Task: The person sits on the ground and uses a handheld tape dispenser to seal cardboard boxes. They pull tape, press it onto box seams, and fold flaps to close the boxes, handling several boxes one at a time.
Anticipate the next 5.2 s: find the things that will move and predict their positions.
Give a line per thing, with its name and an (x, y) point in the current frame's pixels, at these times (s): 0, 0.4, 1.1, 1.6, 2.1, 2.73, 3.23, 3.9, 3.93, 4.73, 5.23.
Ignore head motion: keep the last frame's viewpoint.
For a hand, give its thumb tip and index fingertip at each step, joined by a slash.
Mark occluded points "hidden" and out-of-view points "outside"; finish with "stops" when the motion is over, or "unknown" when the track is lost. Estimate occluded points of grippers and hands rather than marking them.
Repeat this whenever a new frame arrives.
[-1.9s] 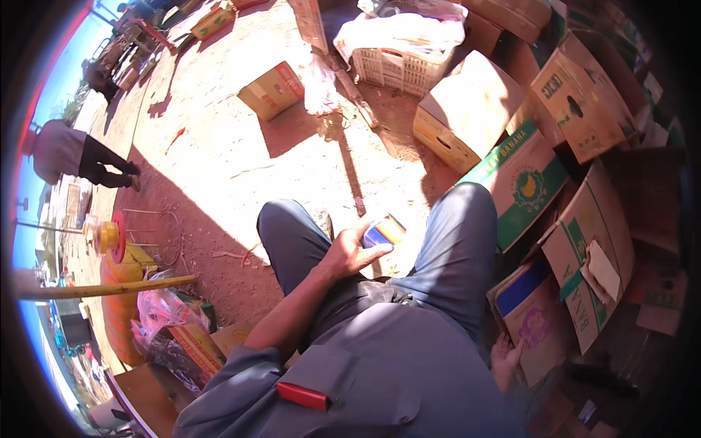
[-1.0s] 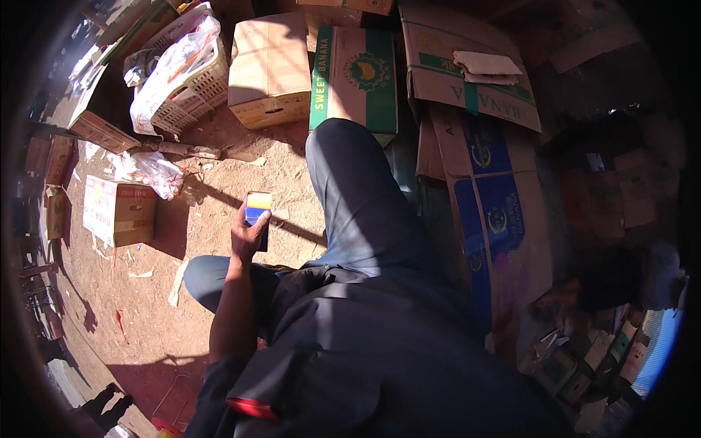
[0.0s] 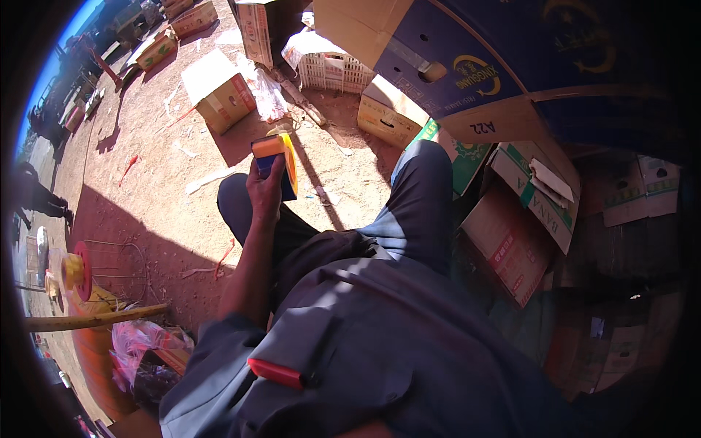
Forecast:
blue and orange tape dispenser with yellow tape roll: (276, 165) (203, 221) (213, 234) (263, 234) (270, 237) (298, 244) (320, 258) (315, 245) (312, 247) (334, 234) (329, 234)
blue and brown cardboard banana box: (493, 66) (336, 51) (307, 193) (297, 185) stops
left hand: (279, 158)/(272, 153) (197, 227)/(183, 216) (223, 258)/(195, 231) (285, 278)/(251, 218) (292, 275)/(259, 220) (312, 255)/(285, 228) (330, 258)/(302, 247) (324, 256)/(299, 227) (319, 255)/(291, 226) (343, 237)/(320, 221) (336, 227)/(312, 219)
right hand: (544, 138)/(544, 143) outside (356, 154)/(347, 155) (301, 205)/(287, 200) (322, 202)/(298, 197) (352, 205)/(329, 189) (359, 209)/(343, 196) (363, 255)/(339, 199) (361, 255)/(337, 200) (362, 204)/(359, 211) (377, 220)/(364, 198)

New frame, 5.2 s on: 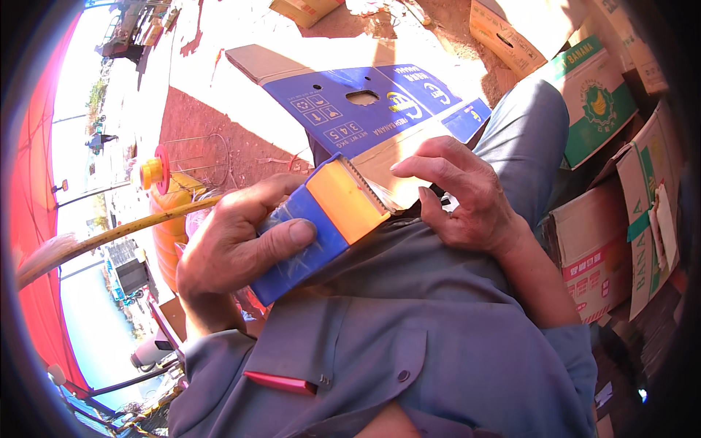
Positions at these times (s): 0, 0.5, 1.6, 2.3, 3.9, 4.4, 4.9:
blue and orange tape dispenser with yellow tape roll: (320, 223) (320, 222) (315, 219) (310, 219) (386, 128) (393, 129) (202, 146)
blue and brown cardboard banana box: (365, 104) (365, 104) (365, 104) (361, 103) (571, 24) (588, 42) hidden
left hand: (312, 230)/(319, 187) (310, 231)/(319, 194) (298, 229)/(314, 197) (294, 219)/(308, 179) (398, 114)/(399, 115) (408, 123)/(407, 119) (198, 152)/(205, 138)
right hand: (427, 190)/(406, 163) (398, 189)/(390, 159) (420, 202)/(382, 177) (418, 199)/(392, 154) unknown

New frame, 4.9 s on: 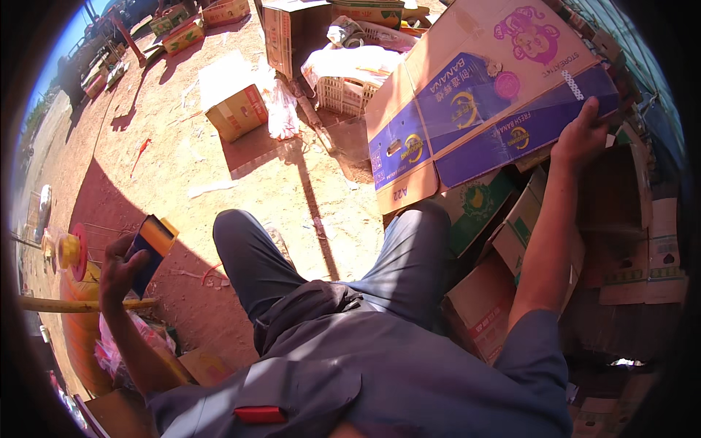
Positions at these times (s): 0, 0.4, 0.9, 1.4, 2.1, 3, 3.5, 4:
blue and orange tape dispenser with yellow tape roll: (149, 250) (149, 347) (107, 395) (67, 378) (68, 329) (77, 287) (109, 305) (147, 316)
blue and brown cardboard banana box: (482, 104) (337, 137) (283, 199) (286, 181) (298, 189) (306, 179) (305, 181) (302, 166)
left hand: (148, 256)/(151, 242) (145, 338)/(144, 338) (104, 384)/(104, 387) (64, 369)/(62, 364) (62, 318)/(62, 314) (75, 275)/(74, 274) (108, 294)/(108, 293) (146, 306)/(144, 304)
right hand: (590, 100)/(590, 99) (385, 176)/(392, 159) (325, 272)/(297, 231) (283, 251)/(287, 242) (318, 203)/(321, 216) (313, 208)/(333, 212) (336, 229)/(325, 205) (340, 219)/(337, 199)

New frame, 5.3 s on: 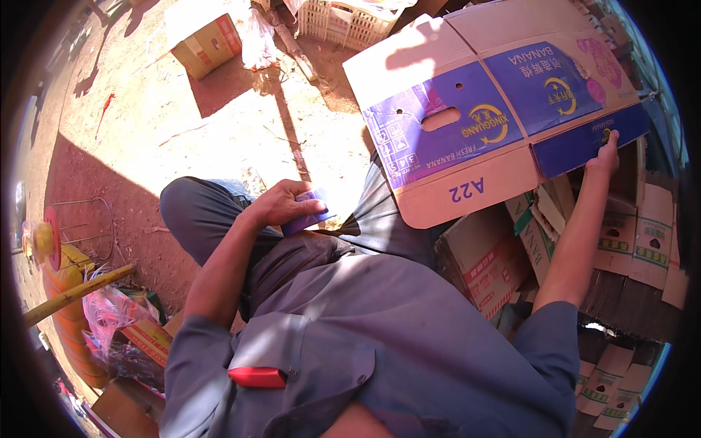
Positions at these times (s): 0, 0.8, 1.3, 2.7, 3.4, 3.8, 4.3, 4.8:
blue and orange tape dispenser with yellow tape roll: (308, 211) (326, 215) (97, 35) (312, 185) (320, 204) (313, 202) hidden hidden
blue and brown cardboard banana box: (498, 109) (455, 109) hidden (478, 70) (436, 98) (400, 71) (140, 204) (266, 109)
left hand: (323, 207)/(318, 204) (325, 216)/(329, 201) (49, 161)/(62, 80) (299, 184)/(305, 180) (321, 193)/(319, 195) (303, 187)/(310, 185) (113, 191)/(138, 130) (248, 103)/(252, 96)
right hand: (613, 128)/(602, 131) (489, 170)/(479, 148) unknown

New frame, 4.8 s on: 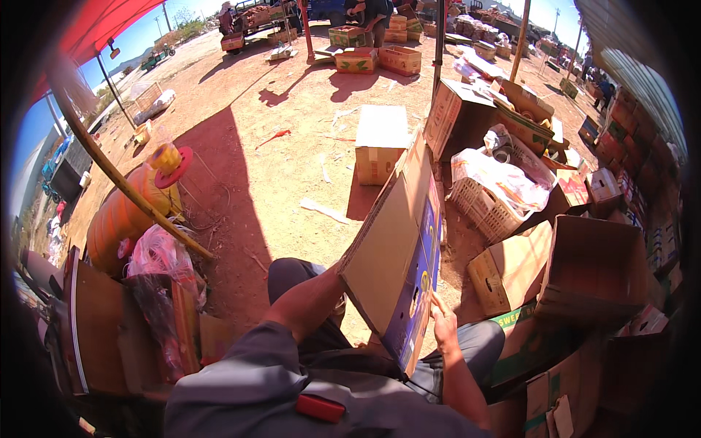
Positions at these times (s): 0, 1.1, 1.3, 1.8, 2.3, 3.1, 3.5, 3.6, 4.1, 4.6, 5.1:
blue and orange tape dispenser with yellow tape roll: hidden (368, 287) (360, 285) (352, 233) (383, 214) (367, 308) (369, 302) (377, 284) (370, 286) (353, 295) (351, 295)
blue and brown cardboard banana box: (403, 252) (398, 290) (405, 282) (409, 284) (409, 288) (401, 289) stops
left hand: (397, 242)/(401, 237) (376, 315)/(358, 274) (362, 308)/(351, 273) (354, 255)/(346, 220) (382, 242)/(377, 208) (380, 329)/(387, 309) (375, 319)/(378, 298) (374, 298)/(372, 275) (382, 308)/(385, 285) (365, 322)/(367, 298) (361, 320)/(362, 293)
right hand: (432, 306)/(429, 292) (421, 256)/(428, 267) (427, 267)/(436, 266) (439, 328)/(457, 304) (467, 290)/(481, 275) (427, 309)/(434, 288) (441, 307)/(436, 289) (431, 302)/(428, 277) (431, 282)/(458, 245) (430, 277)/(425, 269) (424, 277)/(424, 273)

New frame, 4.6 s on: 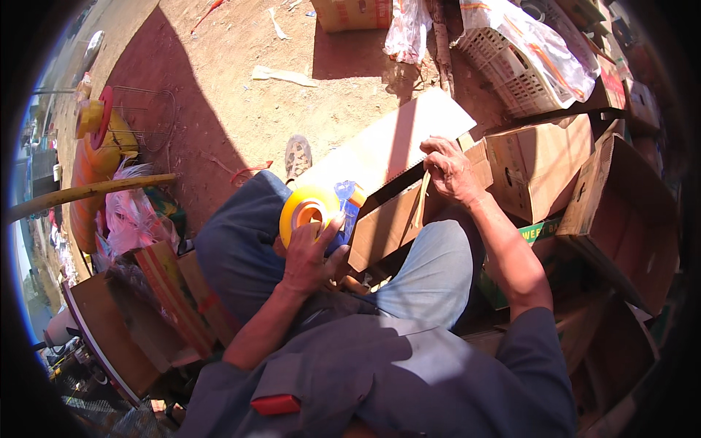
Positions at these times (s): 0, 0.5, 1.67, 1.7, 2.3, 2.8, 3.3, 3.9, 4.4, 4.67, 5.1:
blue and orange tape dispenser with yellow tape roll: (322, 216) (318, 217) (325, 221) (325, 219) (325, 219) (396, 181) (382, 190) (398, 181) (420, 166) (422, 166) (286, 252)
blue and brown cardboard banana box: (389, 181) (388, 180) (384, 177) (386, 175) (392, 176) (379, 175) (396, 167) (396, 167) (396, 167) (394, 165) (382, 178)
left hand: (343, 250)/(341, 222) (338, 248)/(333, 214) (348, 253)/(354, 221) (346, 254)/(352, 223) (338, 256)/(345, 225) (392, 192)/(380, 171) (376, 201)/(369, 184) (395, 190)/(386, 174) (419, 172)/(405, 165) (425, 171)/(409, 165) (286, 258)/(277, 244)
right hand: (433, 172)/(425, 161) (424, 168)/(424, 161) (417, 173)/(424, 147) (417, 174)/(423, 139) (392, 147)/(402, 99) (407, 126)/(408, 103) (416, 156)/(405, 163) (427, 153)/(426, 155) (459, 130)/(462, 132) (451, 118)/(457, 118) (450, 111)/(458, 117)

